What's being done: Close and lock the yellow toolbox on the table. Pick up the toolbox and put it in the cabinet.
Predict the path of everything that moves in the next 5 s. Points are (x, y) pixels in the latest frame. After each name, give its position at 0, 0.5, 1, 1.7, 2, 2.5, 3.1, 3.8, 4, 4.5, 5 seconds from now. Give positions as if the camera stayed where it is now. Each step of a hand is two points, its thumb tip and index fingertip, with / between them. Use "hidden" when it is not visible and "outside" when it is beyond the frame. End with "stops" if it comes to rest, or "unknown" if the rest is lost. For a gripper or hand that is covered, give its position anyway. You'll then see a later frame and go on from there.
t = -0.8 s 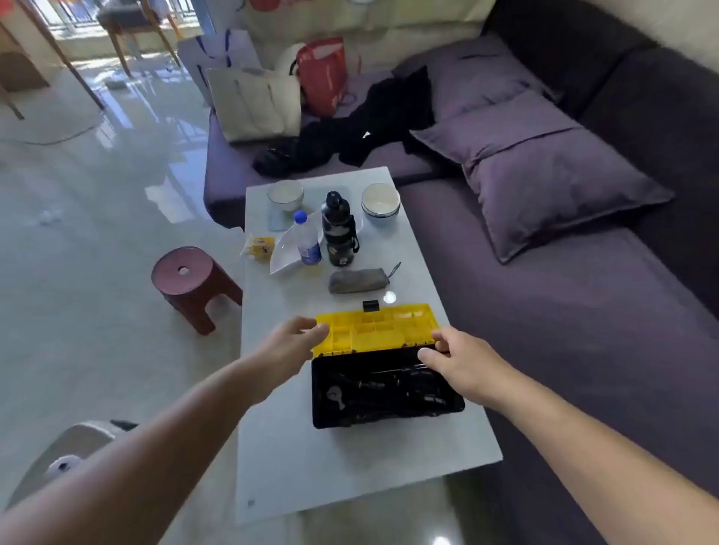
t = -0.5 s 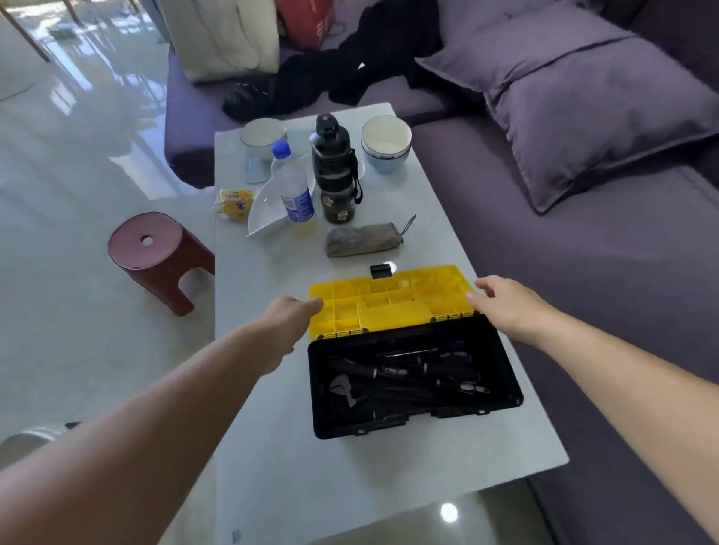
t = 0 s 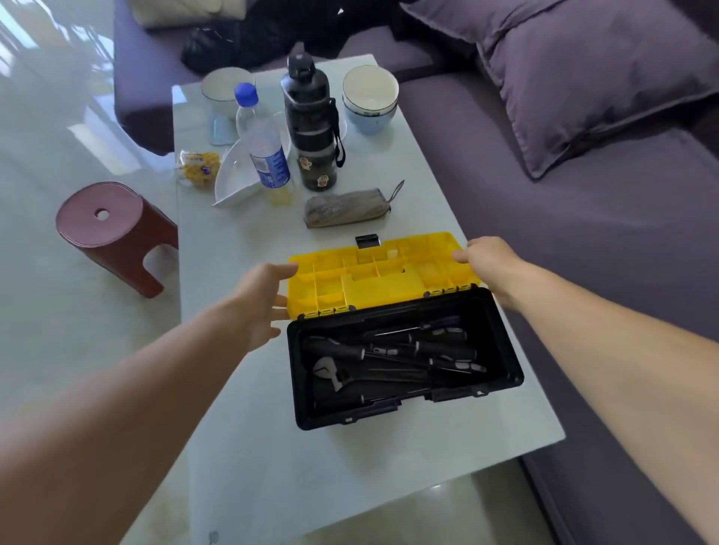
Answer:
yellow and black toolbox: (400, 339) (405, 341) (406, 372) (408, 370) (403, 366) (403, 368) (516, 455) hidden hidden hidden hidden
left hand: (296, 269)/(291, 285) (252, 262)/(290, 295) (315, 385)/(305, 368) (395, 423)/(395, 306) (396, 421)/(393, 304) (397, 329)/(393, 305) (574, 423)/(564, 426) unknown
right hand: (452, 255)/(465, 248) (533, 218)/(503, 244) (512, 336)/(505, 325) (411, 407)/(401, 412) (413, 403)/(401, 401) (413, 396)/(403, 404) (528, 476)/(497, 477) unknown

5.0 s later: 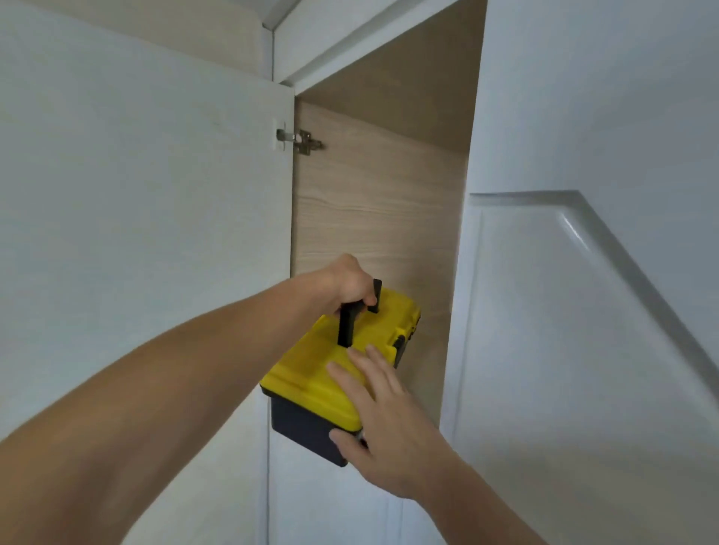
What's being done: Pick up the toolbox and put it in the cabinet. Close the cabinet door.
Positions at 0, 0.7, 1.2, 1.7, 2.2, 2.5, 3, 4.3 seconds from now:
yellow and black toolbox: (339, 366) (403, 337) (403, 340) (383, 340) (383, 340) (383, 340) (383, 340) hidden
white cabinet door: (137, 247) (137, 247) (137, 247) (137, 247) (137, 247) (78, 215) outside (354, 249)
left hand: (374, 305)/(369, 301) (432, 304)/(427, 306) (406, 314)/(405, 320) (331, 339)/(335, 327) (70, 369)/(61, 353) (10, 362)/(8, 344) outside (417, 483)/(411, 426)
right hand: (330, 426)/(330, 361) (393, 354)/(394, 319) (398, 355)/(400, 323) (368, 346)/(379, 315) (192, 387)/(171, 345) (117, 338)/(72, 302) outside (456, 350)/(454, 304)

